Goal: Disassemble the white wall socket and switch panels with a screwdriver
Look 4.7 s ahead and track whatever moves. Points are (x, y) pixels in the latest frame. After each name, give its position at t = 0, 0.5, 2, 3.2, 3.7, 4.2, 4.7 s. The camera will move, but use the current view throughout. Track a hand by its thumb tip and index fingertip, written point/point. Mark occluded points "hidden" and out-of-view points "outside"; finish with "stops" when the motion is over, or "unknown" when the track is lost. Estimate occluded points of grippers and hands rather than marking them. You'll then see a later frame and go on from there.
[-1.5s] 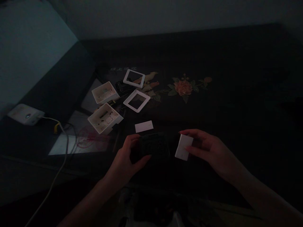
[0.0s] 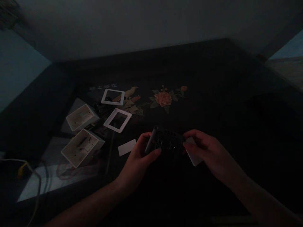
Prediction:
black switch base: (166, 145) (157, 141) (161, 140) (160, 148) stops
white switch rocker: (193, 151) (190, 146) (180, 140) (180, 145) (190, 137) (189, 136) (188, 143)
left hand: (161, 147)/(156, 137) (160, 145)/(154, 134) (161, 153)/(155, 123) (161, 158)/(160, 133) (160, 156)/(161, 134) stops
right hand: (180, 142)/(180, 140) (182, 148)/(182, 128) (180, 145)/(174, 134) (182, 143)/(175, 130) (188, 133)/(182, 121) (188, 131)/(184, 133) (186, 134)/(189, 139)

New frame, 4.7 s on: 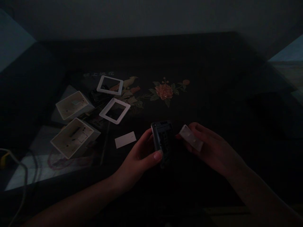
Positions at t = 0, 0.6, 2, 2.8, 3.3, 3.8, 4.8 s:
black switch base: (163, 143) (162, 141) (163, 142) (158, 146) (168, 154) stops
white switch rocker: (191, 138) (189, 136) (172, 143) (177, 146) (183, 143) (181, 148) (181, 151)
left hand: (163, 150)/(163, 127) (165, 150)/(162, 126) (168, 150)/(165, 130) (145, 131)/(164, 137) (158, 140)/(165, 132) (157, 140)/(165, 134) (158, 143)/(171, 140)
right hand: (189, 128)/(192, 134) (190, 132)/(184, 119) (173, 154)/(171, 127) (177, 161)/(177, 130) (182, 158)/(180, 130) (182, 160)/(177, 134) (176, 152)/(173, 125)

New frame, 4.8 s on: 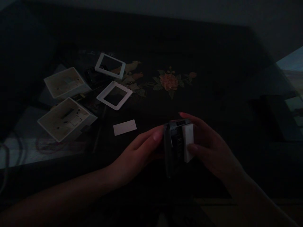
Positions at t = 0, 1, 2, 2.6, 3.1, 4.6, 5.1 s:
black switch base: (176, 146) (168, 144) (167, 143) (179, 135) (181, 132) (167, 135) (166, 137)
white switch rocker: (188, 143) (181, 145) (178, 145) (189, 136) (191, 133) (176, 138) (174, 139)
white switch rocker: (125, 127) (125, 127) (125, 127) (126, 126) (125, 127) (150, 127) (157, 137)
left hand: (169, 131)/(181, 130) (179, 154)/(175, 128) (177, 152)/(173, 128) (138, 121)/(138, 112) (126, 129)/(123, 122) (153, 142)/(150, 110) (153, 147)/(157, 122)
right hand: (183, 144)/(181, 115) (173, 149)/(175, 126) (174, 147)/(172, 131) (182, 135)/(180, 123) (185, 131)/(182, 123) (172, 140)/(173, 125) (171, 140)/(171, 126)

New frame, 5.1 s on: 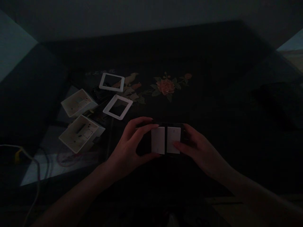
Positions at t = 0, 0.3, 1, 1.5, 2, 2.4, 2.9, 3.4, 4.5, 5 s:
black switch base: (166, 139) (167, 140) (166, 142) (165, 143) (165, 143) (164, 143) (167, 140) (167, 141) (162, 151) (118, 124)
white switch rocker: (174, 140) (173, 141) (171, 143) (171, 144) (171, 145) (171, 145) (173, 142) (173, 145) (168, 150) (122, 121)
white switch rocker: (158, 140) (159, 141) (158, 143) (157, 143) (157, 144) (157, 144) (159, 140) (157, 142) (150, 153) (107, 126)
left hand: (156, 149)/(156, 126) (158, 151)/(159, 127) (160, 144)/(157, 132) (158, 144)/(157, 132) (161, 146)/(156, 135) (161, 146)/(157, 135) (162, 148)/(158, 133) (162, 151)/(161, 132) (165, 168)/(167, 131) (124, 134)/(115, 110)
right hand: (171, 141)/(170, 128) (170, 142)/(170, 129) (169, 145)/(168, 133) (168, 147)/(168, 133) (169, 148)/(167, 135) (168, 149)/(166, 135) (170, 144)/(172, 130) (170, 147)/(168, 132) (168, 146)/(167, 134) (174, 143)/(167, 139)

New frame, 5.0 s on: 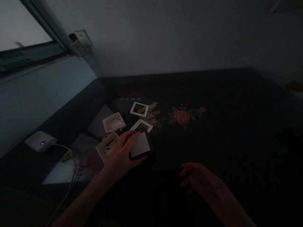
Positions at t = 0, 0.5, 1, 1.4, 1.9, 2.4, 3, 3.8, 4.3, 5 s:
left hand: (143, 154)/(140, 133) (142, 159)/(141, 139) (142, 154)/(140, 136) (155, 157)/(156, 154) (180, 180)/(172, 178) (178, 184)/(179, 183) (179, 182)/(185, 182) (179, 183)/(184, 183) (179, 184)/(185, 183) (179, 184)/(188, 183)
right hand: (188, 173)/(181, 168) (187, 176)/(181, 173) (186, 177)/(179, 173) (186, 171)/(181, 167) (172, 169)/(164, 158) (170, 170)/(162, 158) stops

